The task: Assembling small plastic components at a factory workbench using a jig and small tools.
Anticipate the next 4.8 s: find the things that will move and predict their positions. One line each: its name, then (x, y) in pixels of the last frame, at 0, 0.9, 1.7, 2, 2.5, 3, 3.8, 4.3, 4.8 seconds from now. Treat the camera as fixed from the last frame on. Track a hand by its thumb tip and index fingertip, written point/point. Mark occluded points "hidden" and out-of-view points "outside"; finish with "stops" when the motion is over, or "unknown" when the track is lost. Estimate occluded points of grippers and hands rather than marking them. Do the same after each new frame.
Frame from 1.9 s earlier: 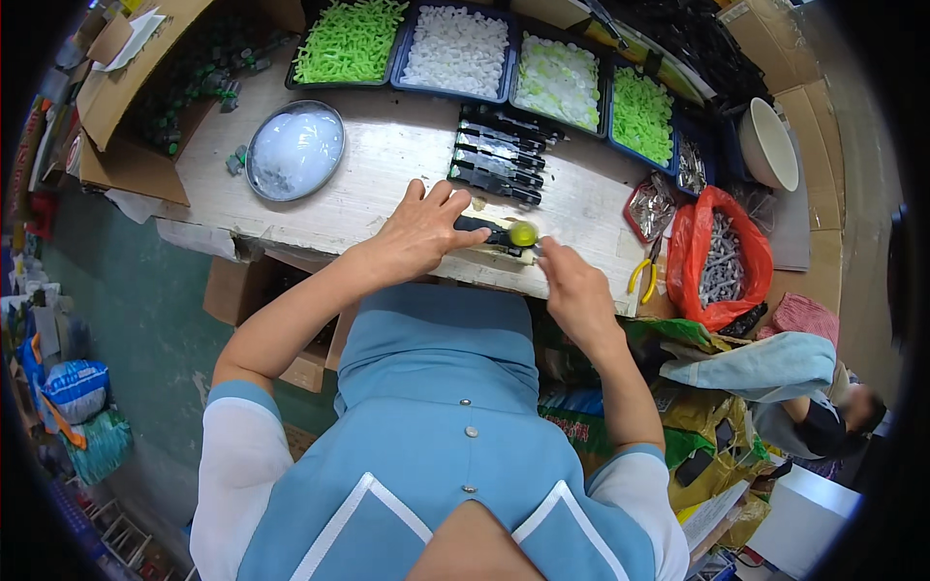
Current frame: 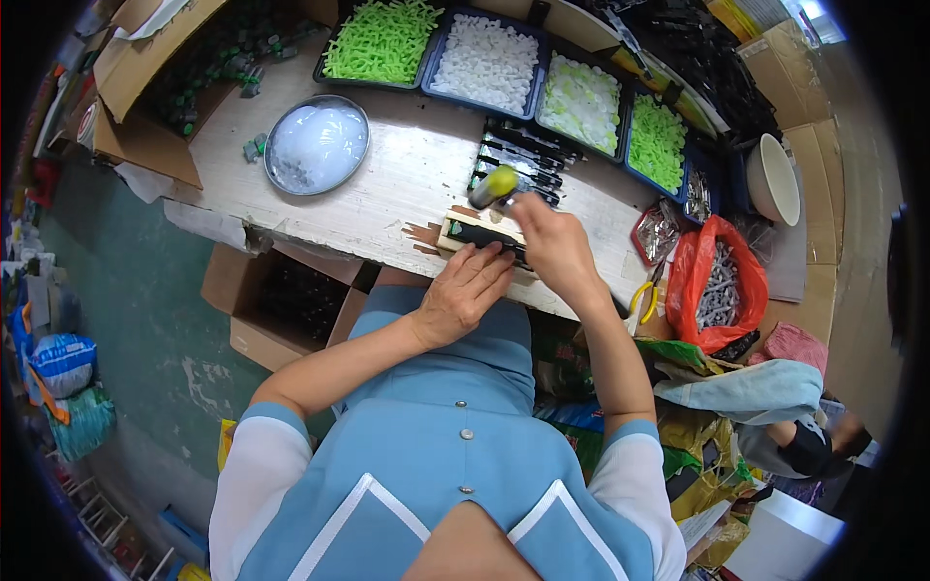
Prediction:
small mallet with yellow and black head: (523, 212) (617, 262) (622, 274) stops
assembled black plastic toy body: (487, 240) (525, 213) (516, 200) stops
black plastic shell half: hidden hidden hidden (609, 2) (647, 51) (609, 119) stops
black plastic shell half: hidden hidden hidden hidden hidden hidden outside (500, 240) (508, 248)
small grey gearbox with green end: (250, 151) (250, 151) (250, 151) (250, 151) (255, 152) (257, 151) (259, 150) (254, 168) (254, 171)
left hand: (489, 292)/(506, 271) (491, 218)/(513, 208) (358, 147)/(358, 140) (245, 168)/(244, 160) (256, 171)/(253, 152) (260, 163)/(254, 142) (270, 155)/(261, 142) (269, 167)/(247, 169) (258, 175)/(249, 165)
right hand: (517, 213)/(521, 216) (615, 262)/(621, 251) (586, 4)/(590, 3) (608, 5)/outside (659, 67)/(655, 56) (642, 104)/(642, 99) (602, 3)/outside (532, 244)/(523, 223) (460, 260)/(464, 218)

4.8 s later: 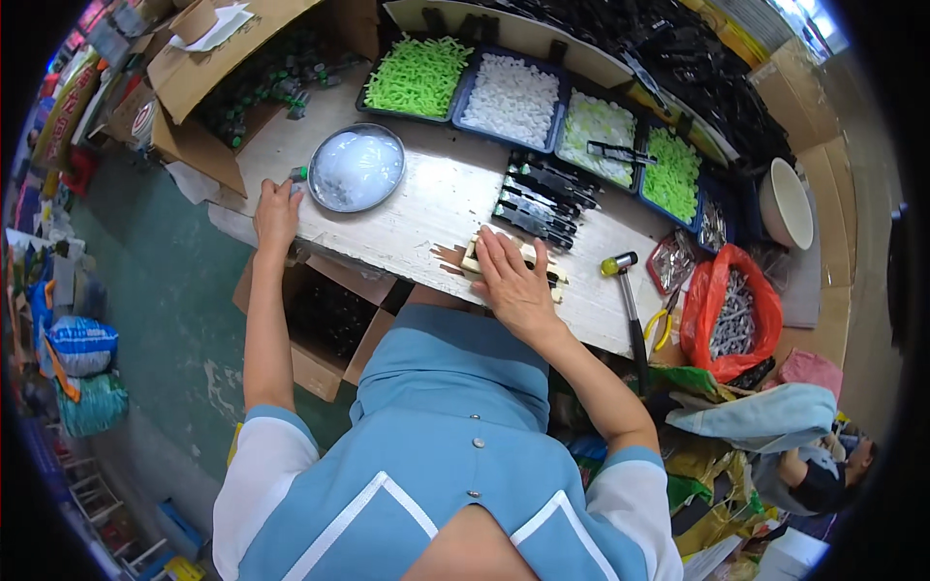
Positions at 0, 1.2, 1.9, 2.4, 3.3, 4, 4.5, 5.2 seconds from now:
black plastic shell half: (520, 266) (514, 248) (528, 251) stops
small grey gearbox with green end: (294, 190) (479, 249) stops
small white plastic piece: hidden hidden hidden (506, 94) (516, 276) (514, 279) (510, 265) (498, 256)
left hand: (297, 194)/(289, 184) (482, 250)/(478, 247) (503, 107)/(497, 96) (501, 92)/(508, 90) (514, 284)/(521, 272) (516, 286)/(524, 250) (505, 273)/(514, 259) (486, 259)/(499, 241)
right hand: (480, 282)/(485, 242) (518, 251)/(513, 252) (673, 265)/(675, 261) (674, 265)/(675, 260) (580, 264)/(582, 258) (522, 275)/(523, 273) (516, 273)/(519, 266) (511, 264)/(513, 258)

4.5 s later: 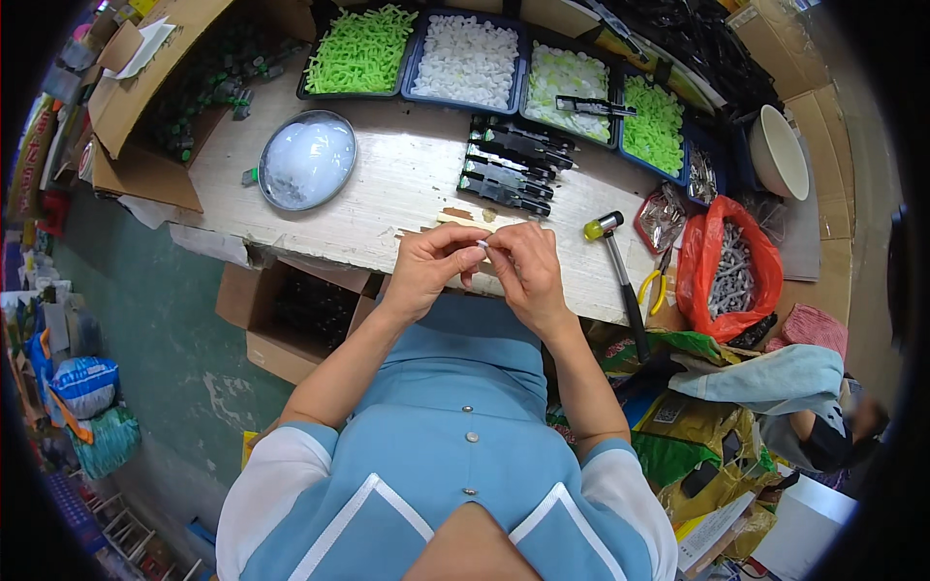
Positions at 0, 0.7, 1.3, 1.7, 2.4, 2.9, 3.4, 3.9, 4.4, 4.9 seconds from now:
small white plastic piece: (482, 245) (470, 235) (471, 235) (470, 230) (468, 240) (468, 240) (468, 240) (468, 240) hidden hidden
small white plastic gear: hidden hidden hidden hidden hidden hidden hidden hidden (517, 230) (494, 251)
left hand: (478, 254)/(488, 236) (458, 238)/(470, 217) (460, 240)/(468, 222) (461, 238)/(465, 223) (541, 96)/(541, 96) (539, 94)/(538, 91) (545, 112)/(550, 111) (549, 95)/(548, 89) (513, 231)/(526, 221) (491, 254)/(499, 248)
right hand: (492, 251)/(494, 244) (487, 241)/(487, 234) (484, 240)/(487, 238) (488, 237)/(487, 233) (584, 229)/(583, 219) (584, 229)/(583, 226) (577, 225)/(577, 221) (583, 227)/(584, 224) (551, 230)/(548, 219) (514, 257)/(500, 245)

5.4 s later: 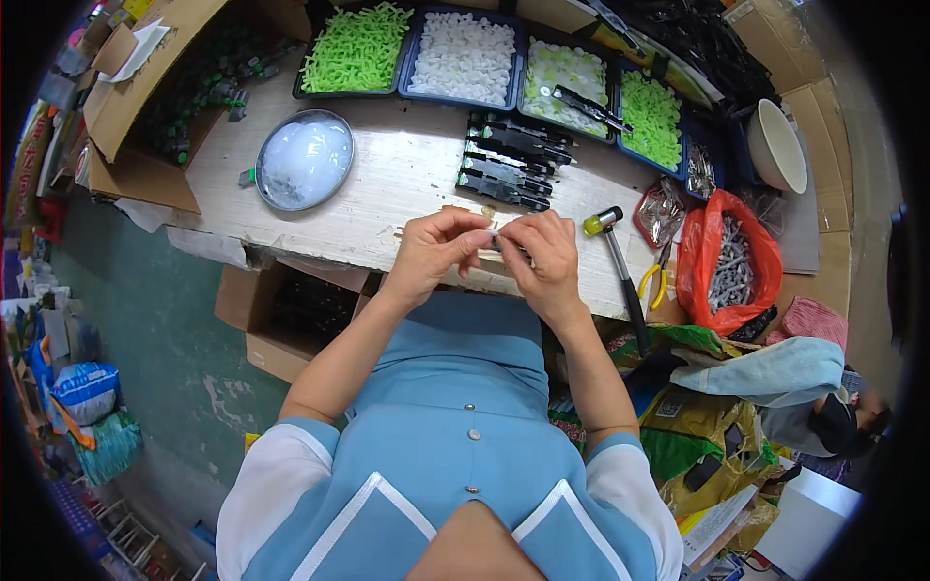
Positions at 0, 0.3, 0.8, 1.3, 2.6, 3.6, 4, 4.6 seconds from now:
small green plastic piece: hidden hidden hidden hidden (598, 147) (518, 234) (512, 235) (498, 226)
thin metal pin: hidden hidden hidden hidden (650, 202) (526, 221) (518, 227) (501, 225)
left hand: (481, 234)/(485, 226) (469, 245)/(474, 220) (477, 246)/(481, 228) (629, 144)/(631, 141) (594, 145)/(601, 143) (512, 239)/(528, 232) (503, 232)/(518, 236) (483, 216)/(492, 228)
right hand: (504, 242)/(506, 234) (496, 245)/(495, 239) (519, 242)/(516, 233) (661, 216)/(668, 215) (649, 213)/(648, 208) (534, 218)/(533, 219) (523, 220)/(527, 223) (508, 229)/(502, 220)

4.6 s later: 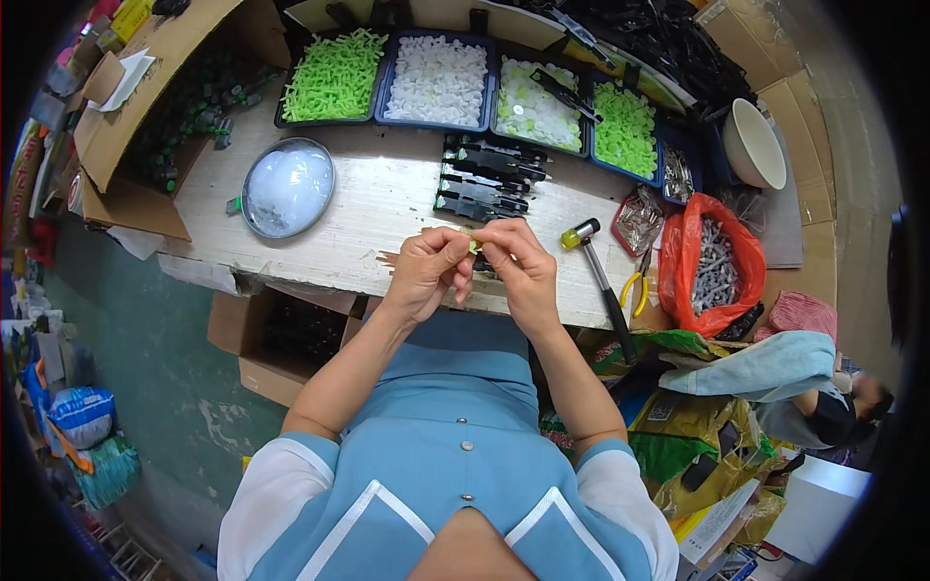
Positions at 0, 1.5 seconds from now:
left hand: (459, 238)/(469, 249) (458, 266)/(458, 263)
right hand: (484, 249)/(478, 240) (481, 266)/(476, 260)

